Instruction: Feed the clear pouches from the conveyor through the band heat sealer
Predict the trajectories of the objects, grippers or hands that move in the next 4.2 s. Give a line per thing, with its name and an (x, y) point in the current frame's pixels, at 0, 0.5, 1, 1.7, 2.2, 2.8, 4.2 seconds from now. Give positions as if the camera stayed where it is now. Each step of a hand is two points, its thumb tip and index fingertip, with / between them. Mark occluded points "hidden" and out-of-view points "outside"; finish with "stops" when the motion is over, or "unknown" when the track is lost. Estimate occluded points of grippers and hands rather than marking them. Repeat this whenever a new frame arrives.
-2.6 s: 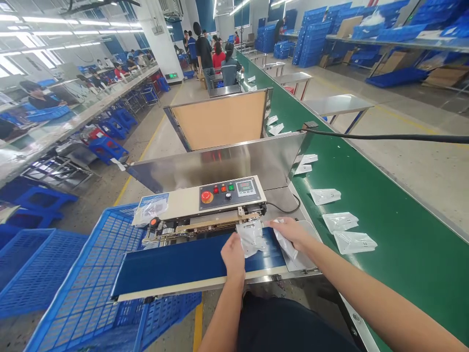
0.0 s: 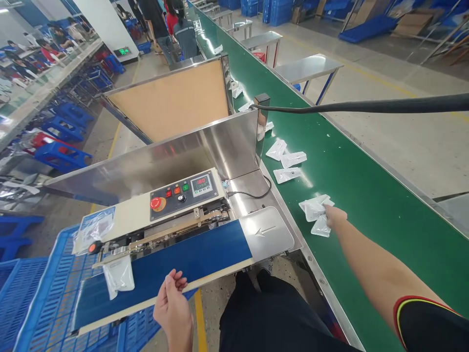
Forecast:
clear plastic pouch: (312, 207) (250, 226) (230, 227) (182, 255) (182, 255) (182, 255) hidden
clear plastic pouch: (320, 211) (259, 225) (251, 244) (227, 249) (232, 244) (229, 232) (114, 283)
clear plastic pouch: (321, 226) (266, 227) (272, 240) (252, 262) (263, 262) (257, 247) (236, 234)
left hand: (171, 273)/(176, 271) (246, 232)/(245, 223) unknown
right hand: (321, 199)/(323, 201) (274, 219)/(276, 225) (240, 218)/(253, 220) (229, 229)/(235, 218) (238, 232)/(244, 235) (232, 220)/(246, 225) (243, 216)/(251, 225)

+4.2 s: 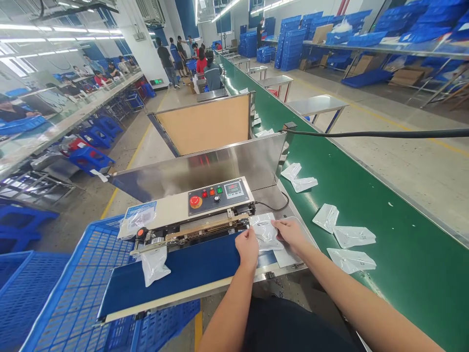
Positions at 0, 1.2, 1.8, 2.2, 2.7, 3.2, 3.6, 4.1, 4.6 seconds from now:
clear plastic pouch: (265, 233) (186, 250) (186, 250) (186, 250) hidden hidden hidden hidden hidden
clear plastic pouch: (326, 217) (326, 217) (355, 239) (339, 206) (279, 234) (245, 235) (216, 248) stops
clear plastic pouch: (354, 236) (371, 257) (356, 260) (335, 229) (302, 251) (271, 247) (265, 255) (270, 241) (257, 234)
clear plastic pouch: (351, 260) (368, 279) (373, 272) (336, 235) (320, 253) (285, 246) (283, 264) (299, 258) (284, 246)
left hand: (253, 222)/(255, 237) (215, 255)/(215, 255) (214, 261)/(213, 261) (262, 242)/(258, 235) (265, 227)/(268, 235) (235, 231)/(238, 241) (270, 256)/(265, 245) (260, 229)/(263, 242) (248, 224)/(249, 229)
right hand: (269, 220)/(275, 229) (384, 254)/(389, 259) (354, 240)/(355, 243) (324, 220)/(326, 224) (280, 226)/(293, 233) (255, 227)/(264, 230) (256, 226)/(257, 230) (273, 226)/(278, 233) (260, 221)/(266, 228)

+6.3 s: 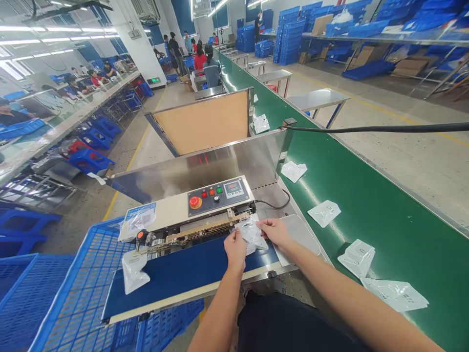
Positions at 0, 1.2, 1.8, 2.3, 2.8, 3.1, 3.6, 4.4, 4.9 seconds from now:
clear plastic pouch: (252, 235) (179, 255) (179, 255) hidden hidden hidden hidden hidden hidden
clear plastic pouch: (324, 212) (324, 212) (328, 213) (282, 237) (254, 235) (233, 242) stops
clear plastic pouch: (357, 257) (371, 272) (337, 220) (309, 257) (274, 252) (271, 258) (259, 253) (250, 240) (176, 265)
clear plastic pouch: (394, 293) (383, 285) (342, 231) (325, 268) (289, 248) (291, 258) (298, 262) (290, 249) (265, 247)
left hand: (241, 225)/(245, 233) (223, 242)/(221, 240) (245, 249)/(242, 246) (271, 231)/(277, 240) (244, 226)/(246, 236) (229, 243)/(226, 238) (260, 236)/(267, 232) (251, 227)/(254, 241) (261, 251)/(258, 242)
right hand: (255, 222)/(258, 227) (369, 257)/(372, 258) (337, 221)/(333, 222) (288, 231)/(294, 238) (258, 225)/(267, 227) (261, 227)/(265, 230) (269, 232)/(266, 232) (263, 221)/(272, 227) (259, 218)/(259, 226)

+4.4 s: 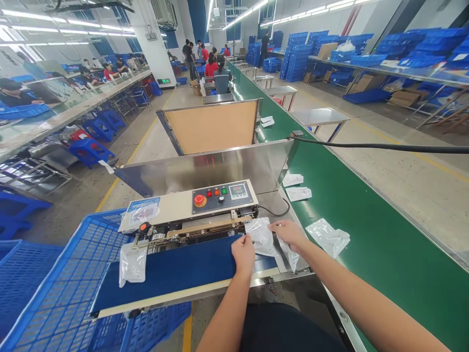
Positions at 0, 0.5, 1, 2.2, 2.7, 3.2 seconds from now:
clear plastic pouch: (260, 236) (202, 244) (202, 244) (202, 244) hidden hidden
clear plastic pouch: (290, 253) (267, 248) (272, 242) (208, 243) stops
clear plastic pouch: (322, 234) (322, 234) (322, 234) (322, 234) (322, 234) (374, 275)
clear plastic pouch: (336, 242) (336, 242) (336, 242) (336, 242) (368, 271) (405, 305)
left hand: (251, 229)/(253, 244) (262, 253)/(258, 244) (262, 235)/(267, 244) (191, 255)/(193, 254) (210, 245)/(211, 246) (215, 245)/(217, 245)
right hand: (264, 224)/(272, 231) (261, 220)/(260, 229) (276, 235)/(275, 241) (372, 266)/(396, 290) unknown

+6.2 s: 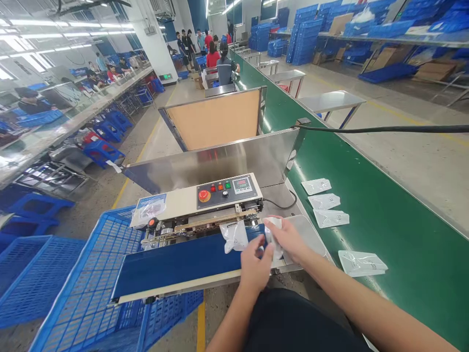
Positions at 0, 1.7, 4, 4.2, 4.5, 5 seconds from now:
clear plastic pouch: (273, 238) (130, 257) hidden hidden hidden hidden
clear plastic pouch: (362, 262) (396, 260) (205, 235) (205, 235) (205, 235) hidden
clear plastic pouch: (316, 186) (316, 186) hidden (358, 235) (363, 208) (296, 234)
clear plastic pouch: (324, 201) (324, 201) hidden (360, 252) (348, 236) (309, 259)
clear plastic pouch: (331, 218) (331, 218) hidden (370, 267) (348, 244) (321, 261)
left hand: (263, 241)/(260, 233) (265, 240)/(264, 237) (210, 248)/(207, 245) (219, 246)/(216, 243) (266, 237)/(263, 232) (276, 229)/(280, 241)
right hand: (267, 218)/(266, 217) (381, 247)/(378, 263) unknown

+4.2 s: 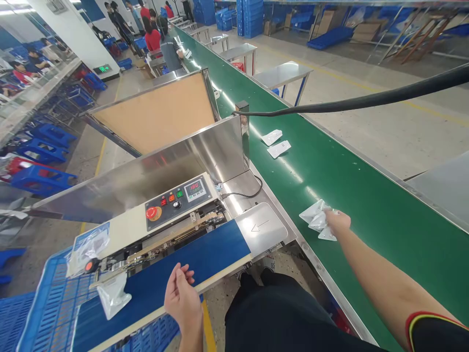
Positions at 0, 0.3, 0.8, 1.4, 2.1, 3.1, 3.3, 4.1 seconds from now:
clear plastic pouch: (311, 212) (297, 199) (237, 246) (204, 248) outside outside outside hidden
clear plastic pouch: (319, 222) (301, 218) (269, 253) (244, 240) (234, 244) (209, 244) (191, 255) (191, 255)
clear plastic pouch: (328, 233) (302, 225) (279, 251) (259, 238) (265, 251) (258, 237) (247, 244) (240, 227)
left hand: (180, 268)/(180, 263) (226, 243)/(226, 236) (236, 231)/(244, 240) (209, 231)/(216, 240) (224, 237)/(237, 237) (193, 247)/(199, 243) (230, 254)/(228, 242) (228, 221)/(229, 233)
right hand: (322, 202)/(324, 207) (300, 206)/(300, 205) (251, 229)/(256, 228) (227, 225)/(235, 224) (234, 227)/(238, 229) (234, 215)/(240, 217) (229, 224)/(234, 221) (243, 215)/(249, 221)

